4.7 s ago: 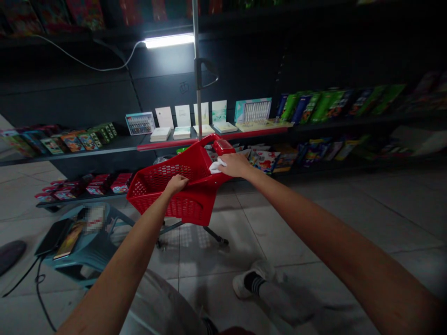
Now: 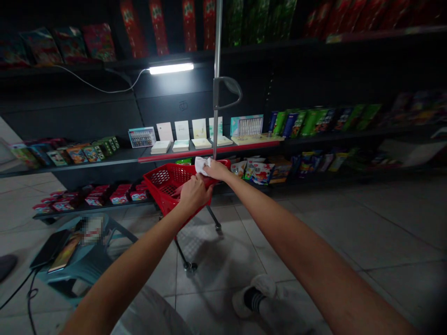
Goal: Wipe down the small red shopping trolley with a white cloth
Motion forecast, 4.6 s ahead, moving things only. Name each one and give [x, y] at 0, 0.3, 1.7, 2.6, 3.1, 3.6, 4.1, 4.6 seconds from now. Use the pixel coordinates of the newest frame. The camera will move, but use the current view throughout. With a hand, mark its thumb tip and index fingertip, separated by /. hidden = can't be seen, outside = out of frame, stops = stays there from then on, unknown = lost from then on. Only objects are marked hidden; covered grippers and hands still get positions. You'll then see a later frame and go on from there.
small red shopping trolley: [183, 189] [179, 192] [176, 197] [175, 196] [163, 200] [161, 197] [170, 198] [179, 198]
white cloth: [203, 166] hidden [222, 145] [197, 164] [178, 180] [169, 183] [158, 192] hidden
left hand: [214, 185]/[201, 179] [209, 189]/[196, 183] [160, 191]/[161, 192] [143, 187]/[140, 194] [123, 183]/[124, 189] [167, 199]/[163, 204] [148, 203]/[143, 211] [137, 197]/[137, 203]

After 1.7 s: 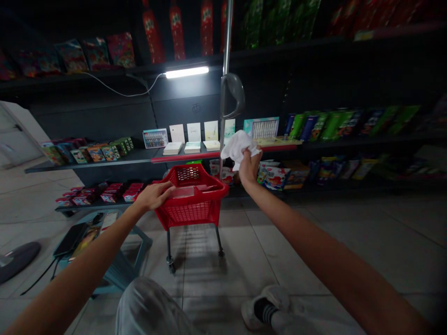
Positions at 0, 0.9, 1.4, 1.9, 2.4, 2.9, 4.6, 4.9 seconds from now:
small red shopping trolley: [190, 197] [188, 196] [177, 199] [176, 196] [183, 198] [193, 198] [188, 196] [187, 198]
white cloth: [238, 147] [212, 165] [192, 180] [183, 183] [172, 191] hidden [204, 185] [186, 187]
left hand: [175, 190]/[175, 191] [158, 185]/[155, 193] [140, 181]/[140, 186] [182, 199]/[177, 203] [164, 201]/[158, 209] [153, 195]/[152, 200] [187, 201]/[177, 203] [185, 200]/[177, 202]
right hand: [246, 151]/[246, 145] [210, 166]/[208, 163] [189, 182]/[187, 180] [180, 189]/[177, 185] [173, 199]/[168, 200] unknown

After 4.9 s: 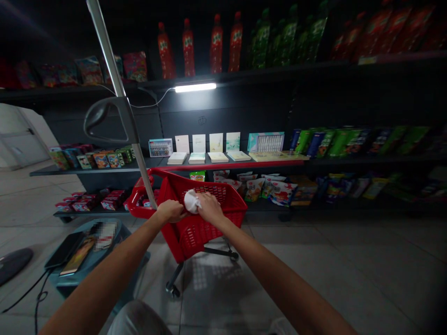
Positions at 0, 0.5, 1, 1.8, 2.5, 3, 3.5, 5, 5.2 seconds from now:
white cloth: [191, 200] [196, 199] [205, 202] [198, 199] [202, 196] [194, 195] [194, 195] [224, 213] [219, 207]
left hand: [189, 214]/[180, 215] [191, 202]/[188, 196] [194, 207]/[191, 188] [185, 204]/[188, 204] [183, 197]/[181, 184] [185, 198]/[188, 192] unknown
right hand: [200, 205]/[196, 198] [199, 193]/[197, 199] [200, 176]/[197, 183] [188, 198]/[193, 194] [198, 179]/[200, 183] [188, 197]/[189, 190] [193, 185]/[195, 184] [224, 210]/[225, 210] [216, 195]/[216, 202]

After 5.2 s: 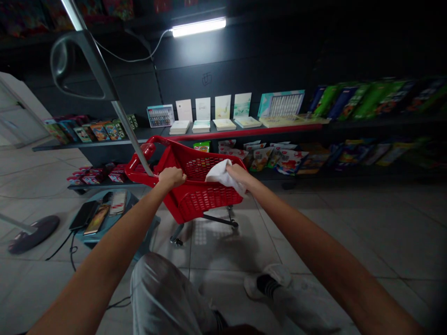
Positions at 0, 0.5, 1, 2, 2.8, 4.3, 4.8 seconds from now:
white cloth: [224, 175] [212, 180] [203, 171] [202, 173] [212, 187] [197, 185] [236, 184]
left hand: [185, 175]/[180, 178] [191, 177]/[185, 178] [184, 166]/[186, 169] [185, 158]/[181, 165] [194, 186]/[201, 180] [186, 177]/[179, 182] [189, 177]/[185, 182]
right hand: [222, 163]/[221, 170] [218, 166]/[210, 171] unknown

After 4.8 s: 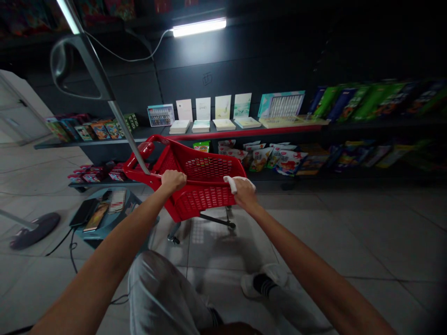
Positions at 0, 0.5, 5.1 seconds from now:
white cloth: [233, 183] [199, 179] [190, 218]
left hand: [186, 176]/[183, 181] [192, 180]/[183, 183] [208, 176]/[195, 179]
right hand: [236, 189]/[229, 179] [200, 194]/[192, 178] [191, 216]/[187, 214]

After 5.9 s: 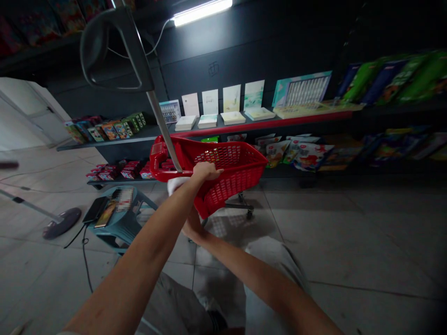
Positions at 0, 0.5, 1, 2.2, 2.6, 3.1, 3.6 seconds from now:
small red shopping trolley: [211, 174] [214, 170] [208, 173] [201, 176] [197, 175] [193, 179] [191, 181]
white cloth: [198, 212] [201, 209] [236, 184] [241, 180] [226, 190] [207, 201] [197, 212]
left hand: [224, 171]/[212, 171] [226, 169]/[214, 168] [216, 172]/[204, 175] [195, 170]/[184, 175] [183, 174]/[172, 163] [180, 183]/[158, 172] [171, 184]/[153, 169]

